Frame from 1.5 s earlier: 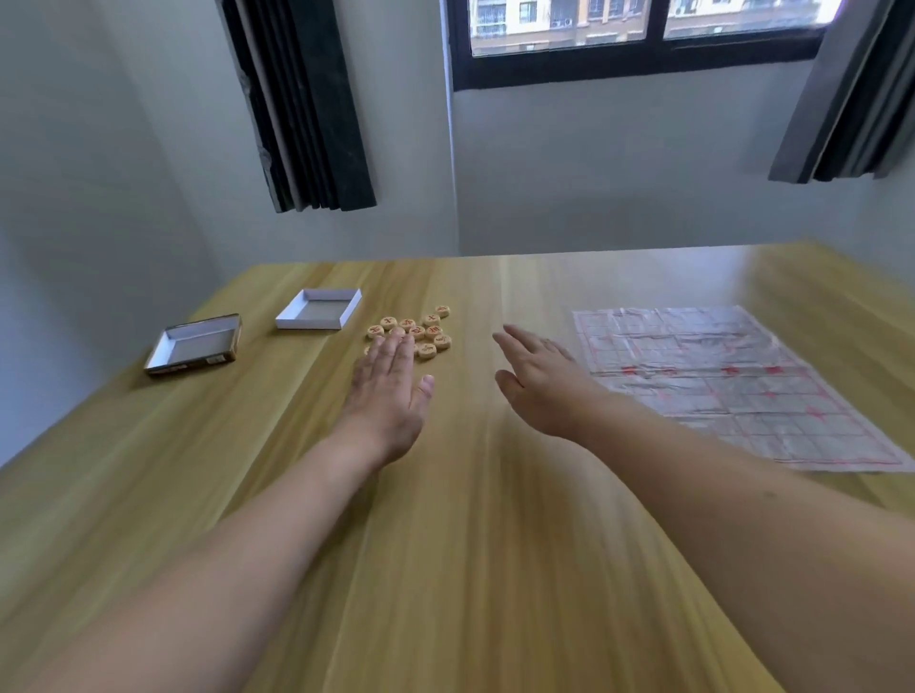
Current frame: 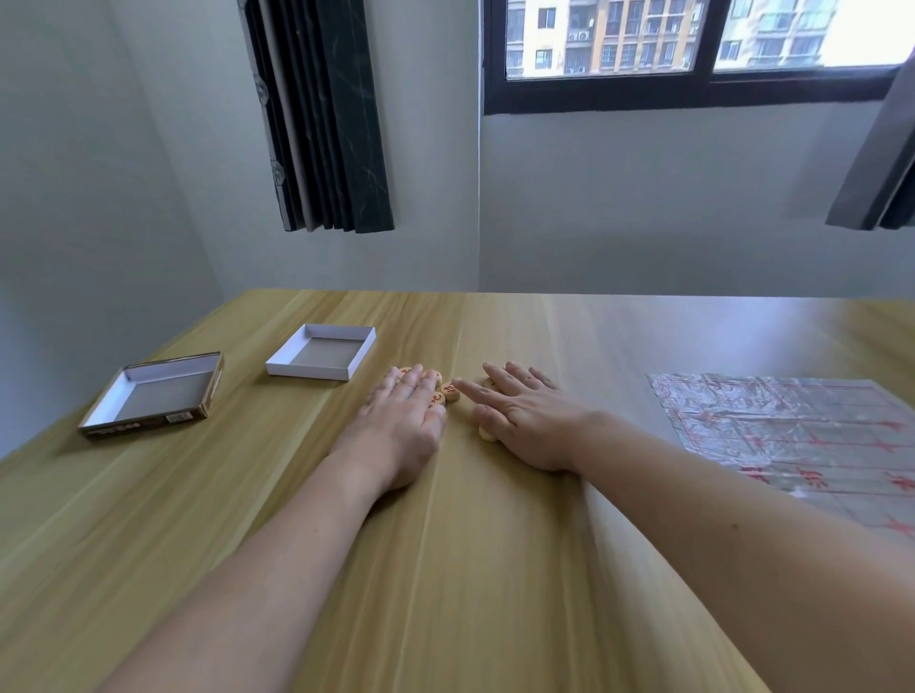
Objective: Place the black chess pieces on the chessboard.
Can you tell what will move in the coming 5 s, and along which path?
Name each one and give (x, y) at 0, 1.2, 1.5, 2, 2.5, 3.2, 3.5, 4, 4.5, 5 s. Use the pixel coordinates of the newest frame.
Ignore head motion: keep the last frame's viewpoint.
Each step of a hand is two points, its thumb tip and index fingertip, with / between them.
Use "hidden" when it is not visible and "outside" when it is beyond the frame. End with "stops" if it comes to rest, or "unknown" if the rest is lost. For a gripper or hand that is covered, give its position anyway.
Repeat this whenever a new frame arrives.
bunch of red chess pieces: (425, 386) (512, 344) (555, 333) (635, 322) (682, 325) (664, 330) stops
bunch of red chess pieces: (493, 420) (588, 340) (618, 330) (689, 339) (698, 343) (690, 334) stops
left hand: (437, 401)/(432, 366) (527, 350)/(514, 329) (568, 337)/(555, 317) (651, 326)/(635, 309) (693, 327)/(681, 310) (661, 299)/(654, 294) (653, 329)/(640, 318) (733, 500)/(684, 447) outside outside
right hand: (476, 402)/(454, 377) (585, 333)/(586, 315) (620, 323)/(620, 308) (697, 330)/(694, 316) (712, 333)/(706, 321) (714, 330)/(723, 305) (724, 360)/(730, 323) outside outside outside

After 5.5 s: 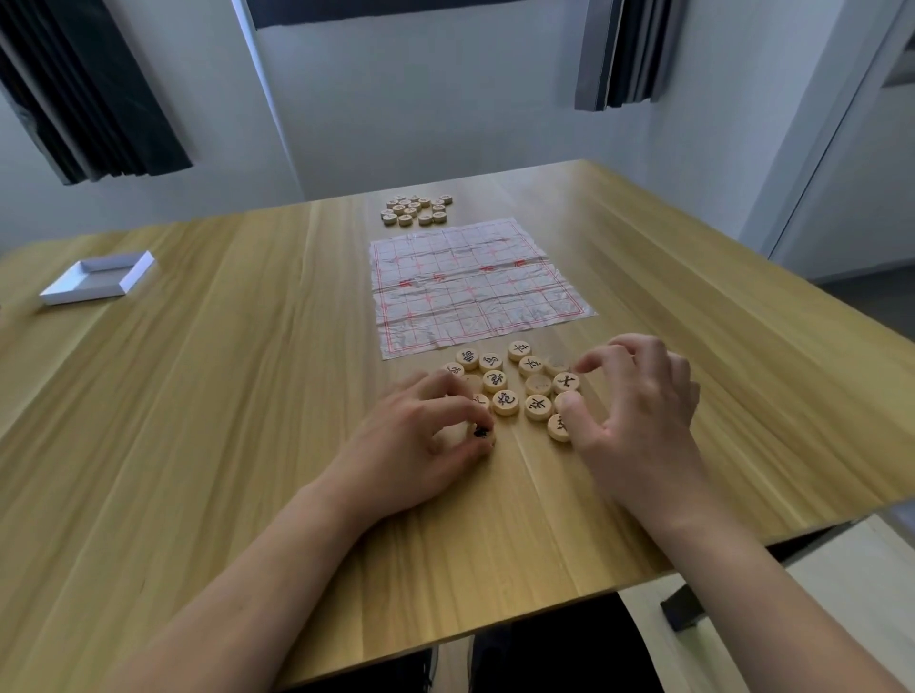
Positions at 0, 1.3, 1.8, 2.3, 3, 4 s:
black elephant chess piece: (483, 430) (490, 436) (488, 438) (437, 397) (427, 378) (422, 329)
left hand: (492, 440)/(495, 427) (509, 448)/(489, 425) (504, 452)/(492, 429) (452, 411)/(443, 391) (443, 387)/(434, 373) (436, 334)/(427, 323)
right hand: (567, 393)/(576, 370) (555, 398)/(560, 366) (552, 396)/(556, 365) (533, 404)/(540, 368) (488, 345)/(480, 325) (469, 301)/(489, 301)

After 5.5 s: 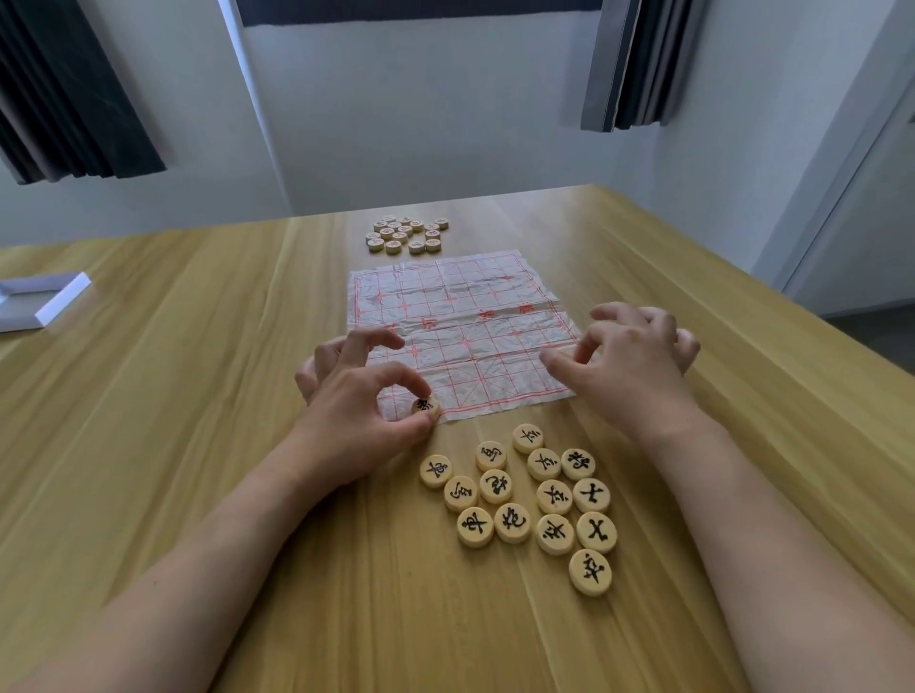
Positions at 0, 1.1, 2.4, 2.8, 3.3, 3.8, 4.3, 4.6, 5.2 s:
black cannon chess piece: (512, 522) (512, 522) (512, 522) (512, 522) (512, 522) (555, 470) (586, 451) stops
left hand: (440, 417)/(431, 402) (440, 413)/(431, 384) (435, 460)/(441, 439) (454, 537)/(459, 512) (429, 493)/(438, 485) (499, 488)/(483, 472) (517, 493)/(527, 478) (539, 510)/(522, 485) (522, 508)/(516, 483)
right hand: (542, 352)/(573, 369) (525, 390)/(538, 377) (530, 425)/(528, 417) (506, 552)/(519, 505) (501, 547)/(517, 517) (544, 491)/(569, 470) (572, 465)/(599, 453) (574, 466)/(600, 455) (575, 460)/(595, 446)

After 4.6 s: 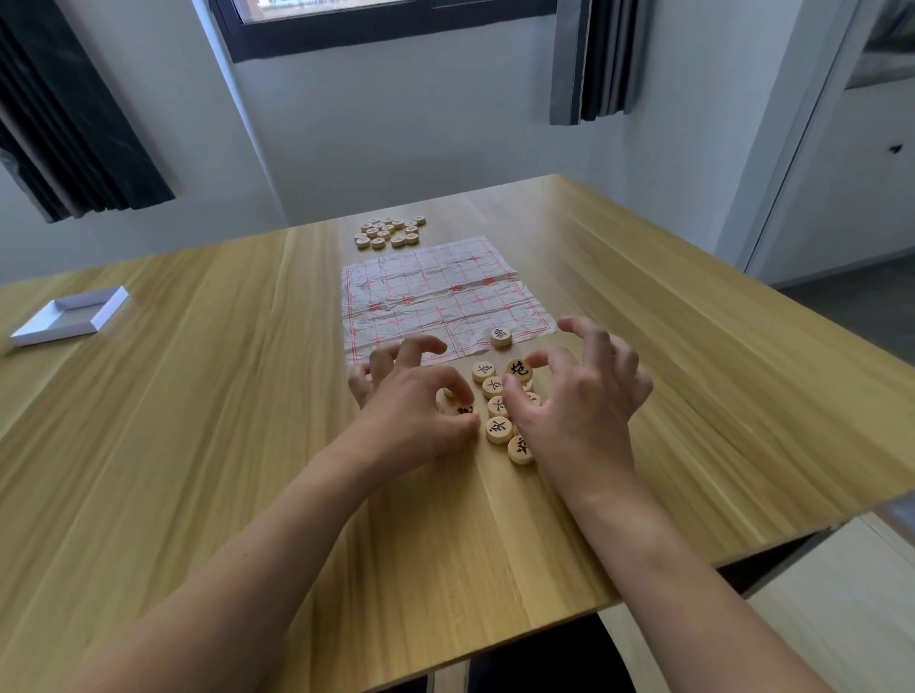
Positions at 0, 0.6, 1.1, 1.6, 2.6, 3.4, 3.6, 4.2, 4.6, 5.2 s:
black cannon chess piece: (465, 412) (458, 401) (382, 305) (376, 332) stops
black cannon chess piece: (519, 370) (518, 366) (448, 296) (417, 293) hidden (509, 307) stops
left hand: (484, 412)/(473, 398) (470, 409)/(465, 393) (393, 317)/(390, 301) (383, 341)/(382, 323) (368, 330)/(384, 306) (396, 275)/(408, 258) (395, 275)/(407, 259) (400, 276)/(412, 265) (420, 281)/(425, 274) (440, 423)/(429, 407)
right hand: (507, 378)/(526, 369) (507, 373)/(523, 363) (434, 295)/(448, 290) (401, 287)/(418, 285) (439, 274)/(455, 281) (497, 293)/(515, 292) (508, 272)/(516, 280) (500, 278)/(502, 282) (456, 252)/(453, 243) (493, 394)/(489, 383)

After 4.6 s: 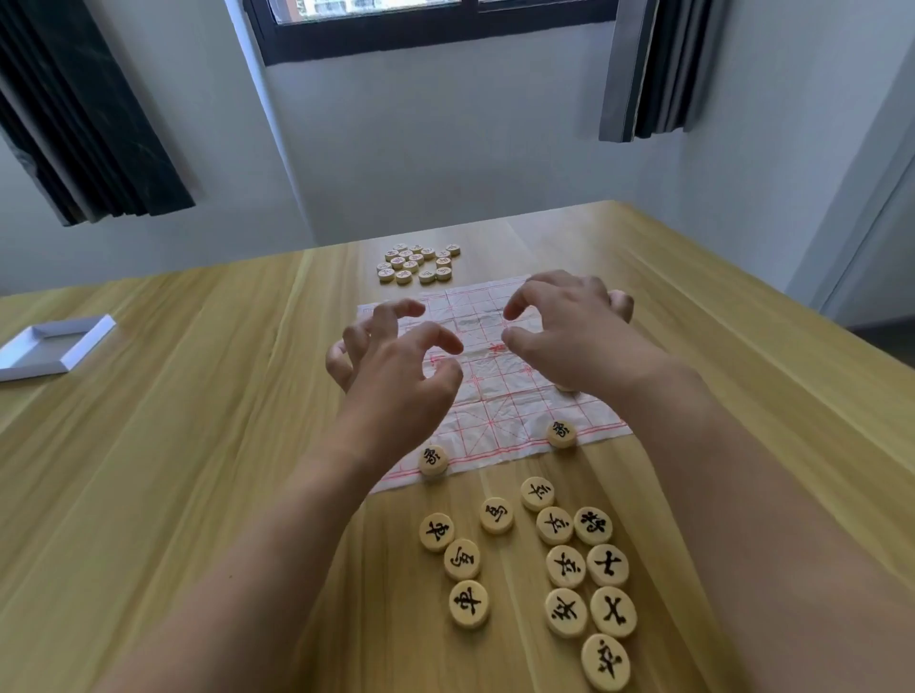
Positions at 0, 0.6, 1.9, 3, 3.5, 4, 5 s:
black chariot chess piece: (469, 603) (469, 603) (483, 630) (377, 569) (357, 560) (357, 560) (356, 469)
black chariot chess piece: (436, 532) (436, 532) (436, 532) (436, 532) (436, 532) (422, 547) (426, 487)
left hand: (455, 354)/(463, 345) (481, 615)/(465, 584) (480, 671)/(506, 624) (389, 593)/(384, 571) (369, 573)/(363, 557) (354, 567)/(374, 546) (368, 479)/(360, 461)
right hand: (507, 317)/(502, 301) (567, 576)/(558, 548) (635, 590)/(637, 568) (547, 497)/(551, 461) (411, 545)/(429, 500) (406, 544)/(416, 515) (414, 493)/(414, 476)

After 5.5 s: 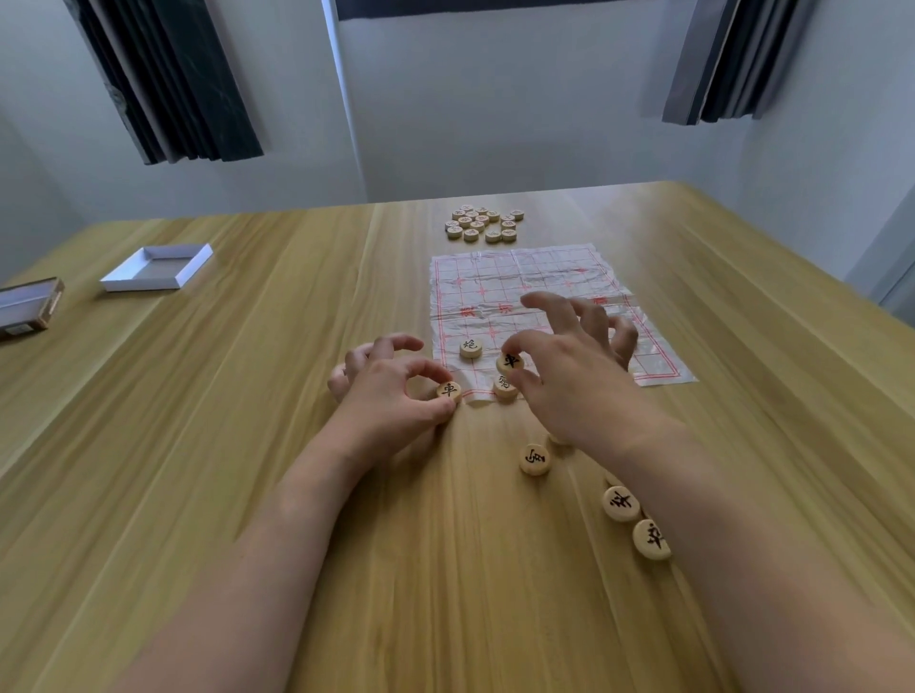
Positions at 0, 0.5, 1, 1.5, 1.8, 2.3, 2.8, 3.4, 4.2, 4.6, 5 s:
black chariot chess piece: (509, 363) (660, 352) (681, 371) (684, 372) stops
black horse chess piece: (533, 459) (533, 459) (533, 459) (533, 459) (533, 459) (528, 456) (527, 446) (475, 381) (476, 389) hidden hidden
black horse chess piece: (558, 440) (558, 440) (558, 440) (558, 440) (558, 440) (561, 430) (563, 390) (548, 361) (601, 350) (652, 365) (659, 373)
left hand: (457, 398)/(453, 382) (502, 345)/(538, 325) (567, 338)/(601, 319) (541, 386)/(568, 371) (525, 450)/(531, 424) (548, 464)/(520, 447) (546, 454)/(519, 441) (491, 386)/(465, 375) (500, 380)/(488, 343) (583, 353)/(578, 320) (591, 356)/(575, 329)
right hand: (508, 362)/(500, 355) (657, 355)/(641, 339) (678, 369)/(666, 352) (630, 377)/(620, 352) (597, 408)/(584, 382) (554, 429)/(544, 408) (549, 402)/(556, 382) (537, 373)/(548, 355) (586, 361)/(593, 343) (637, 372)/(647, 361) (635, 376)/(646, 352)

